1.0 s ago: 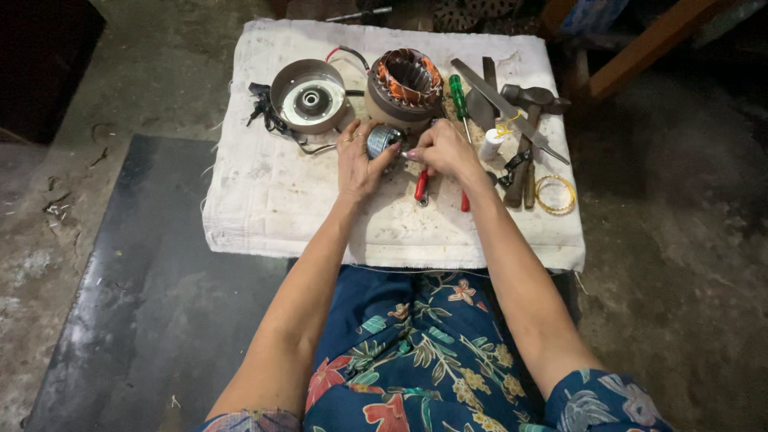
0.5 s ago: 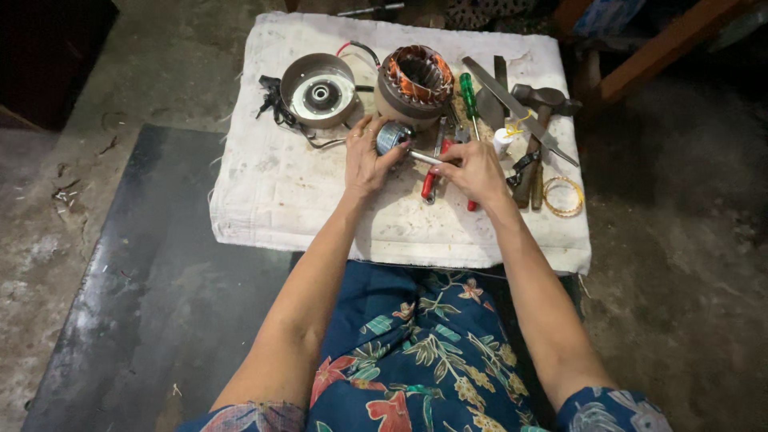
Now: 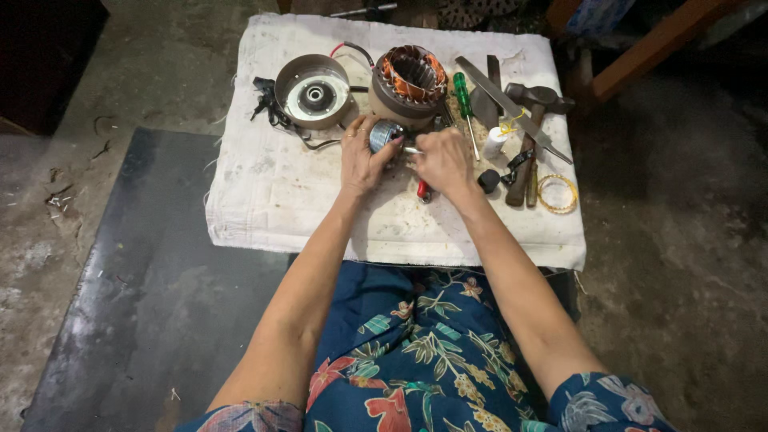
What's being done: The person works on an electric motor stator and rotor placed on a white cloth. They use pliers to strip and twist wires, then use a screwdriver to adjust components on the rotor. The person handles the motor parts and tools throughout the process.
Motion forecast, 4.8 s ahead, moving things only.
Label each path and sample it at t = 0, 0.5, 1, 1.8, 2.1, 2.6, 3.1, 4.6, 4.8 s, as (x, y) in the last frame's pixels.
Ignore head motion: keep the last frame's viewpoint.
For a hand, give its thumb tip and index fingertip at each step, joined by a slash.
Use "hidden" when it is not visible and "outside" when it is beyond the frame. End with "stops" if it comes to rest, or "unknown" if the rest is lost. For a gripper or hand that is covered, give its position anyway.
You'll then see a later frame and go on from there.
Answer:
right hand: (414, 153)/(421, 152) (435, 151)/(435, 154) (410, 146)/(416, 150) (419, 158)/(422, 159) (410, 150)/(416, 151) (416, 145)/(421, 166) (451, 144)/(450, 160) (425, 140)/(432, 166) (433, 139)/(441, 163)

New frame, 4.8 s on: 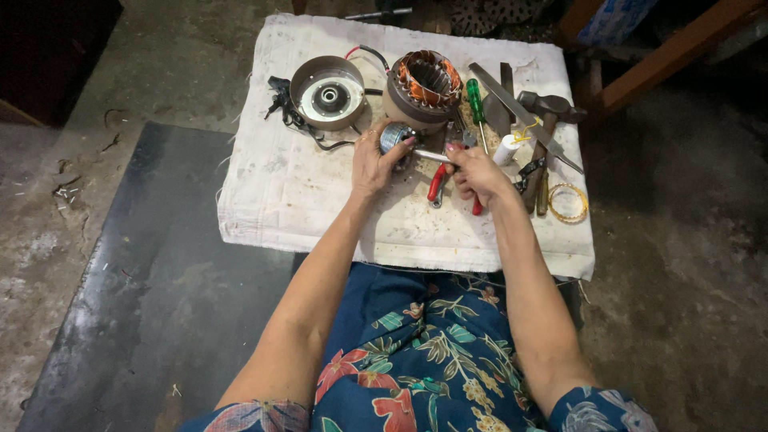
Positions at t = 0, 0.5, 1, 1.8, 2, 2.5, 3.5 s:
left hand: (409, 142)/(395, 124) (403, 134)/(386, 121) (404, 130)/(388, 122) (402, 130)/(386, 121) (403, 132)/(387, 122) (403, 133)/(389, 124) (382, 129)/(395, 127)
right hand: (447, 145)/(454, 169) (455, 125)/(450, 141) (455, 118)/(447, 132) (417, 133)/(417, 135) (425, 134)/(427, 136) (462, 125)/(459, 134) (417, 157)/(420, 154)

